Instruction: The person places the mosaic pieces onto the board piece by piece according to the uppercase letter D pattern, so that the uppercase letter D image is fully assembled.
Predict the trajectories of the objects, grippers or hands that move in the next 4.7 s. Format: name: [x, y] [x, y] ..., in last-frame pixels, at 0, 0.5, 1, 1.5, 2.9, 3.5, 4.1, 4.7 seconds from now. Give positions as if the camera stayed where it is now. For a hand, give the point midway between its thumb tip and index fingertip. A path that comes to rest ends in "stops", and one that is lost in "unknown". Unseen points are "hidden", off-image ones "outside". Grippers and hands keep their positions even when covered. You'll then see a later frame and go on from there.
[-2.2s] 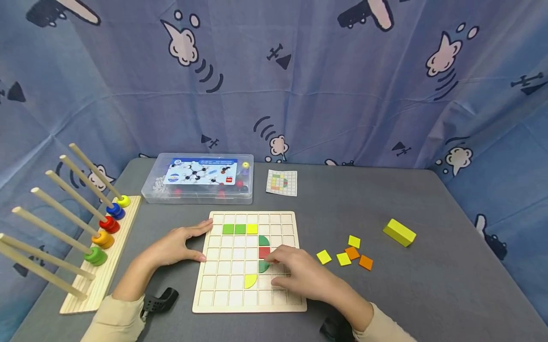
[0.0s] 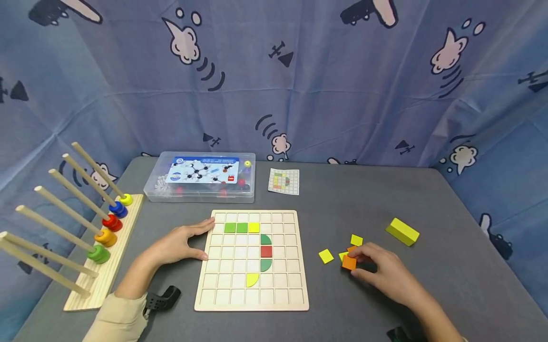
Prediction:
orange square tile: [349, 263] [294, 277] [250, 282] [240, 280] stops
orange square tile: [352, 250] [352, 250] [352, 250] [352, 250] hidden [355, 252] [356, 252] [320, 261]
right hand: [356, 264] [304, 279] [260, 283] [251, 280] [331, 253] [361, 254] [362, 254] [327, 264]

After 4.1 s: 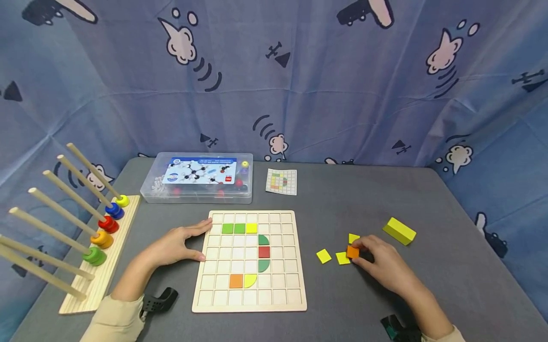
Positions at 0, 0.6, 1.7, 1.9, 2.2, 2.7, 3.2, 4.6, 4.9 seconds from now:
orange square tile: [353, 252] [318, 261] [228, 279] [224, 281] stops
yellow square tile: [324, 256] [324, 256] [324, 256] [324, 256] [324, 256] [324, 256] hidden [312, 252] [295, 253]
right hand: [360, 254] [325, 264] [238, 280] [233, 281] [231, 281] [234, 281] [286, 255] [319, 254] [302, 255]

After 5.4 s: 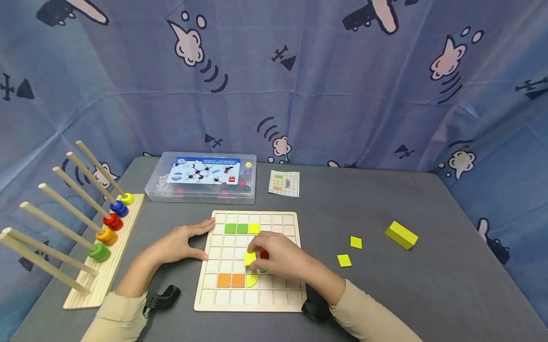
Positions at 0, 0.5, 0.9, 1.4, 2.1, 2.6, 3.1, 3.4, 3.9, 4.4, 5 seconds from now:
yellow square tile: [250, 258] [229, 263] [225, 265] stops
yellow square tile: [344, 260] [344, 260] [344, 260] [344, 260] [344, 260] [344, 260] [344, 260] [340, 259] [327, 262] [291, 258] [243, 253]
right hand: [259, 260] [239, 265] [236, 269] [238, 265] [309, 251] [344, 255] [350, 261] [347, 262] [334, 264] [299, 260] [253, 254]

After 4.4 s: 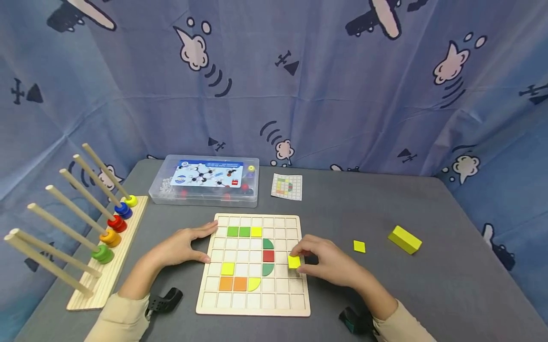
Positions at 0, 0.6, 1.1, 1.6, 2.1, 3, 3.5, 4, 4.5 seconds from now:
yellow square tile: [294, 261] [246, 255] [232, 254] stops
right hand: [301, 264] [256, 257] [242, 256] [239, 256] [244, 254] [329, 242] [357, 241] [366, 248] [361, 246]

